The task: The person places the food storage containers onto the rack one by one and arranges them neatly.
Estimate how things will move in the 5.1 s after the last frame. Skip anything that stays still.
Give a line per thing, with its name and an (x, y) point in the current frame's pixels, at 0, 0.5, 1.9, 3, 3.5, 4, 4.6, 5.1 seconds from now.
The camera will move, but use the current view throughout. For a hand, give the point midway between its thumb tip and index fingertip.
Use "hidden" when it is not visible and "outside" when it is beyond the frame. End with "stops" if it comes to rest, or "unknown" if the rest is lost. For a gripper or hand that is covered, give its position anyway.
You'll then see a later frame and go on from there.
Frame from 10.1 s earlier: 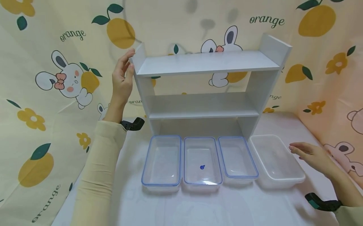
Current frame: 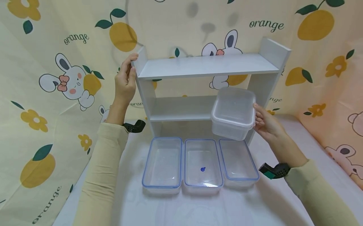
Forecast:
clear food container with white lid: (233, 112) hidden (231, 107) (232, 106) (232, 105) (234, 104) (236, 102) (237, 101)

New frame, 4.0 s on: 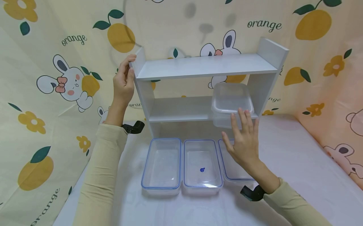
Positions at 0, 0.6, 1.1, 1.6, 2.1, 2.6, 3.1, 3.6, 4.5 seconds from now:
clear food container with white lid: (233, 104) (235, 103) (236, 101) (238, 99) stops
right hand: (231, 123) (238, 118) (240, 115) (244, 111) (245, 109) (248, 112) (252, 122) (254, 133) (254, 150)

